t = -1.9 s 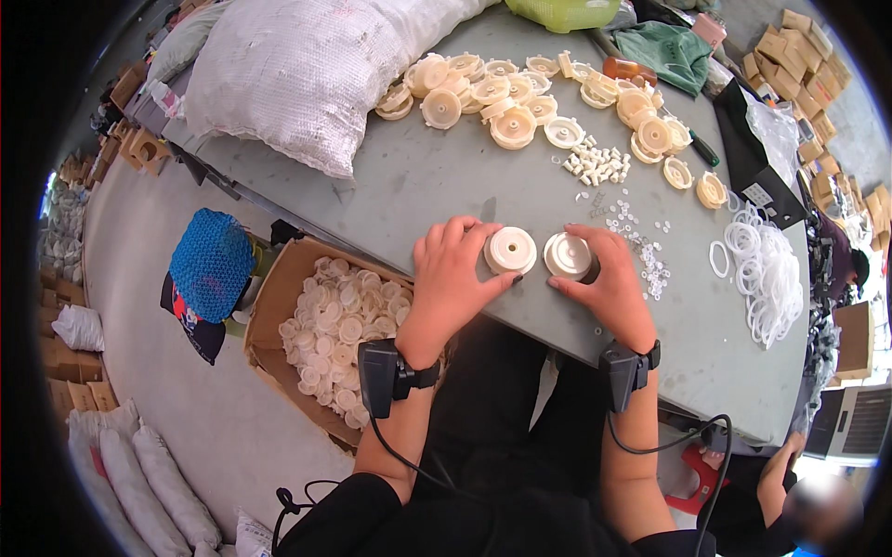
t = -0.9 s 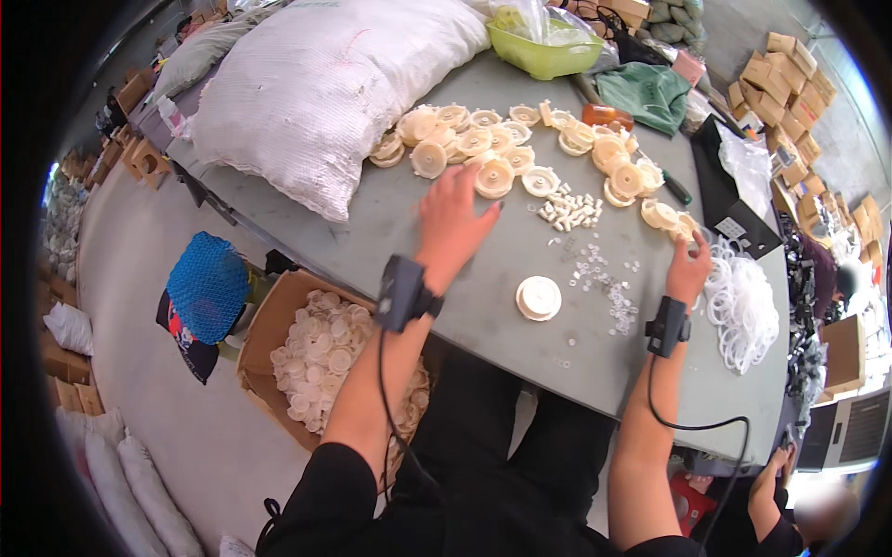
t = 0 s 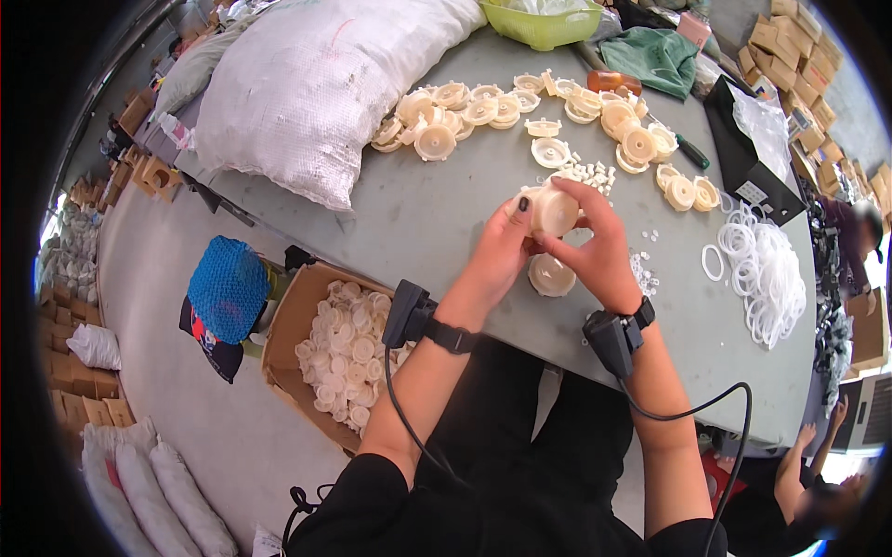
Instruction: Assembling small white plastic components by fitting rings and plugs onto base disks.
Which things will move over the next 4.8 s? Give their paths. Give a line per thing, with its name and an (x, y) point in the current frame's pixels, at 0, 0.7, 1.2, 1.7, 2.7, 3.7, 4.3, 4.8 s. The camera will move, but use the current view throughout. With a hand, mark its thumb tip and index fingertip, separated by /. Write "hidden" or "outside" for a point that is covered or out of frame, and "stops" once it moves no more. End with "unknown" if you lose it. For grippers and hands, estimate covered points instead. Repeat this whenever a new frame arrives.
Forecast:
cream plastic base disk: (535, 209) (505, 272) (503, 259) stops
cream plastic base disk: (556, 212) (597, 300) stops
cream plastic base disk: hidden (529, 214) (530, 213) (491, 182) (538, 183) stops
cream plastic base disk: (435, 142) (435, 142) (435, 142) (430, 141) (451, 194) hidden hidden hidden
cream plastic base disk: hidden hidden hidden hidden (486, 115) (486, 115) (541, 136) (517, 141)
left hand: (529, 201)/(548, 198) (514, 231)/(505, 213) (496, 206)/(483, 197) (448, 155)/(436, 141) (538, 170)/(523, 177) (480, 140)/(473, 139) (529, 125)/(524, 123) (480, 130)/(475, 119)
right hand: (544, 238)/(558, 181) (600, 278)/(616, 234) (618, 235)/(622, 221) (619, 239)/(621, 229) (620, 239)/(620, 229) (614, 244)/(615, 234) stops

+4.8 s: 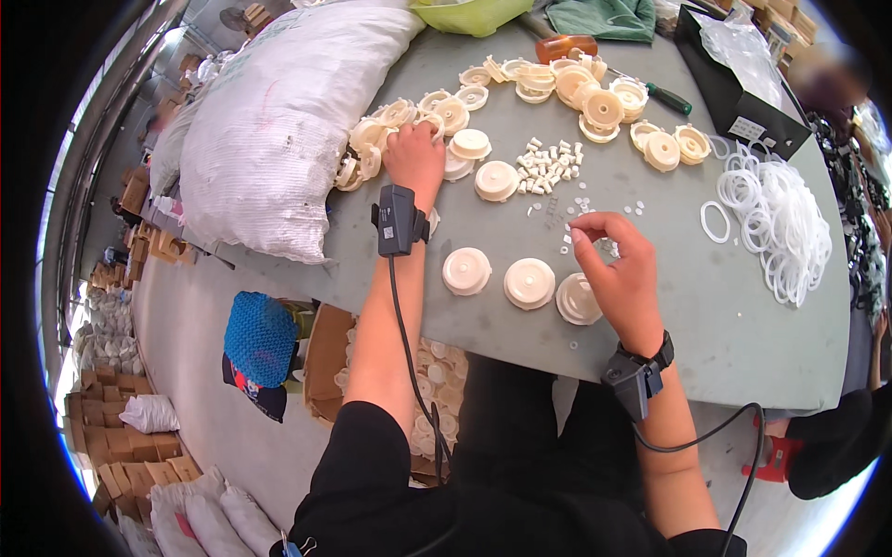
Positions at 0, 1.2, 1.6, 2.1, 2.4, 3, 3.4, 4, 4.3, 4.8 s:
cream plastic base disk: (496, 180) (496, 180) (477, 209) (525, 202) stops
cream plastic base disk: hidden (464, 245) (487, 245) (524, 241) stops
white plastic base disk: (456, 164) (456, 164) (456, 164) (456, 164) (456, 164) (439, 194) (483, 186) stops
cream plastic base disk: (470, 143) (470, 143) (470, 143) (470, 143) (477, 146) (498, 174) (503, 184) (533, 168) stops
cream plastic base disk: hidden hidden (422, 247) hidden hidden hidden (473, 249) stops
left hand: (437, 141)/(430, 132) (464, 246)/(454, 212) (453, 238)/(431, 200) (478, 202)/(463, 176) (479, 208)/(460, 186) (473, 212)/(458, 192) (517, 251)/(487, 201) (544, 317)/(522, 260) (568, 286)/(546, 234) (548, 275)/(531, 237)
right hand: (579, 238)/(579, 228) (552, 250)/(555, 213) (485, 254)/(484, 202) (505, 177)/(501, 145) (492, 157)/(485, 125) (521, 187)/(503, 152) (527, 204)/(500, 176) (573, 315)/(559, 265) (683, 230)/(697, 202) (721, 221)/(728, 221)

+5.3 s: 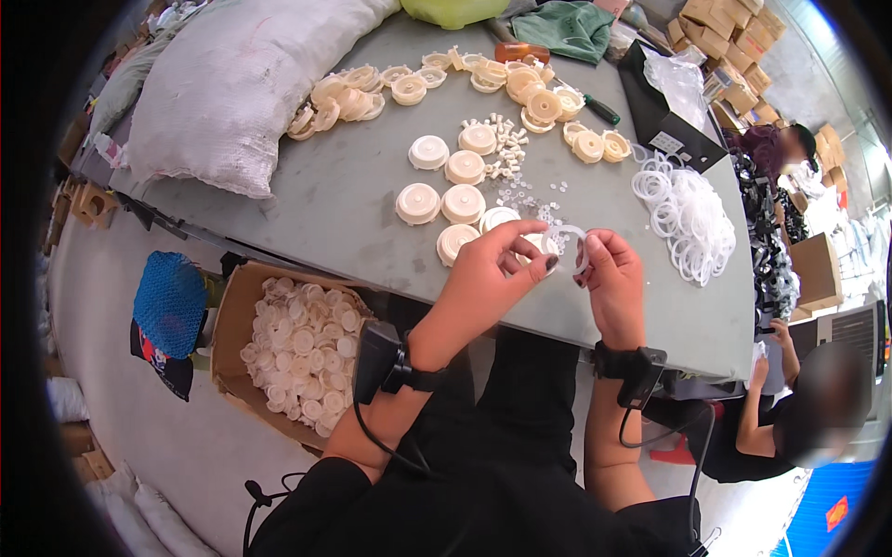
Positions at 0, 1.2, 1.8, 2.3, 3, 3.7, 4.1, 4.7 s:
cream plastic base disk: (537, 251) (537, 251) (538, 276) stops
translucent white ring: (564, 248) (538, 249) (541, 268) stops
translucent white ring: hidden hidden hidden hidden (662, 222) (504, 272) (483, 247) (461, 229)
left hand: (542, 259)/(538, 237) (515, 248)/(513, 238) (515, 263)/(515, 258) (521, 250)/(503, 257) (525, 246)/(512, 248) (488, 265)/(493, 259) (464, 247)/(460, 239) (437, 226)/(435, 217)
right hand: (593, 240)/(582, 240) (559, 255)/(556, 249) (565, 269)/(561, 263) (561, 263)/(563, 264) (667, 231)/(672, 230) (532, 263)/(535, 239) (503, 239)/(505, 236) (482, 217)/(481, 215)

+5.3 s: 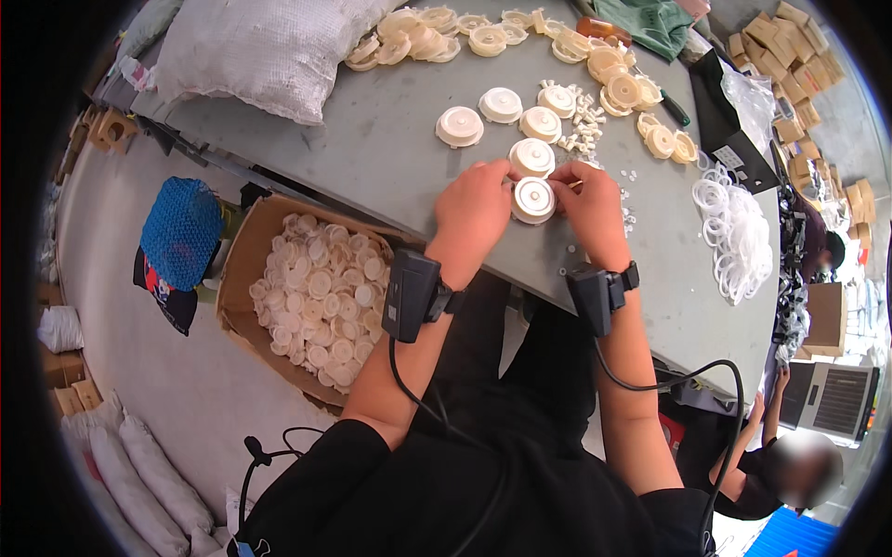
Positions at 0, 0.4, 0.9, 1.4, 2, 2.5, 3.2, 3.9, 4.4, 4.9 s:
translucent white ring: hidden hidden hidden (716, 200) (611, 183) (618, 198) (604, 189) (593, 184) (588, 181) (590, 189)
left hand: (504, 187)/(509, 179) (504, 196)/(508, 183) (496, 206)/(500, 193) (497, 203)/(504, 187) (586, 185)/(584, 181) (584, 196)/(583, 184) (580, 179)/(570, 170) (561, 176)/(561, 167) (554, 163)/(554, 160) (553, 167)/(556, 164)
right hand: (557, 186)/(557, 182) (599, 189)/(612, 175) (672, 200)/(687, 194) (709, 213)/(707, 213) (613, 194)/(609, 177) (624, 199)/(624, 192) (612, 197)/(612, 194) (598, 190)/(600, 185) (596, 178)/(599, 174) (603, 183)/(602, 178)

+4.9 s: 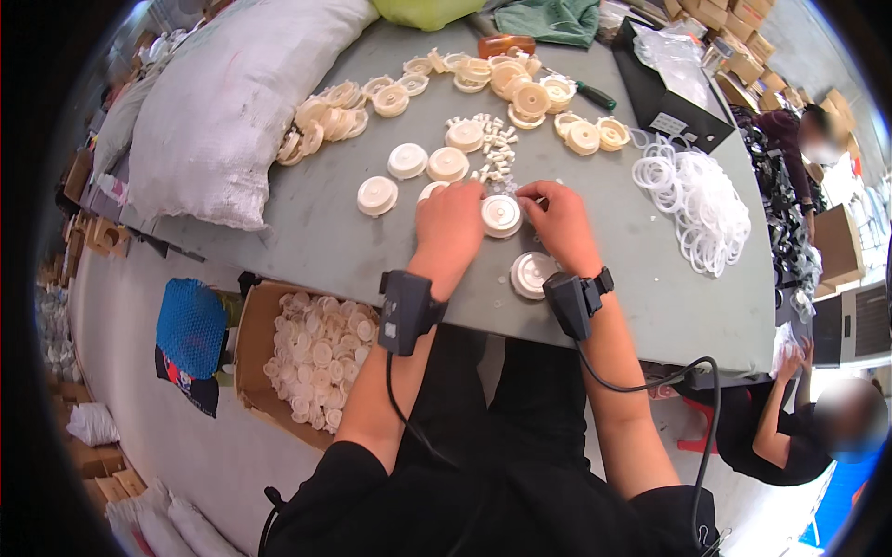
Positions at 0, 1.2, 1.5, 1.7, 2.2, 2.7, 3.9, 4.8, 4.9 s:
bunch of translucent white rings: hidden (651, 173) (501, 237) (464, 263) (414, 249) (423, 262) (413, 207) (415, 199) (416, 199)
translucent white ring: hidden hidden hidden hidden (449, 248) (443, 230) (440, 200) stops
left hand: (472, 203)/(476, 199) (460, 235)/(443, 191) (523, 261)/(497, 210) (470, 264)/(467, 244) (388, 241)/(410, 235) (398, 246)/(425, 244) (419, 211)/(409, 215) (416, 208)/(413, 204) (416, 207)/(413, 204)
right hand: (528, 201)/(528, 195) (661, 167)/(657, 148) (521, 236)/(503, 200) (483, 252)/(479, 231) (468, 238)/(467, 236) (461, 254)/(461, 245) (468, 204)/(475, 198) (468, 192)/(465, 187) (468, 191)/(465, 187)

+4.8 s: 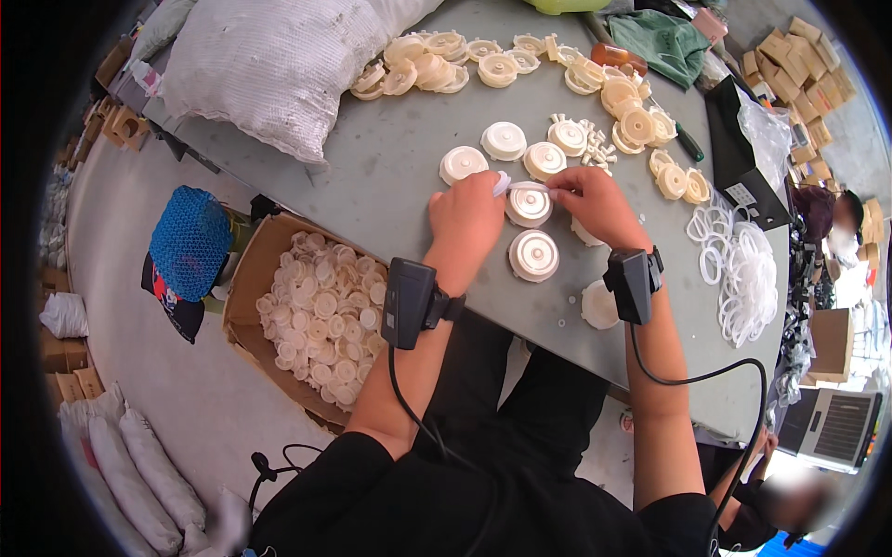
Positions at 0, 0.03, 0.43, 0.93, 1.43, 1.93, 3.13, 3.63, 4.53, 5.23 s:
bunch of translucent white rings: (500, 184) (501, 184) (500, 178) (497, 171) (472, 177) (450, 187) (394, 215) (435, 153) (436, 149) (439, 163)
translucent white ring: hidden hidden hidden hidden hidden (487, 185) (444, 232) (468, 166) (470, 164) hidden
left hand: (500, 194)/(494, 188) (500, 193)/(495, 188) (505, 187)/(494, 184) (508, 183)/(489, 184) (479, 157)/(494, 169) (465, 180)/(490, 191) (415, 226)/(418, 221) (445, 163)/(438, 160) (447, 156)/(438, 159) (433, 149)/(451, 182)
right hand: (556, 197)/(552, 189) (556, 195)/(553, 189) (553, 191)/(552, 199) (555, 194)/(555, 202) (549, 179)/(549, 169) (500, 192)/(499, 182) (471, 223)/(469, 213) (489, 156)/(491, 154) (487, 153)/(488, 148) (466, 161)/(464, 150)

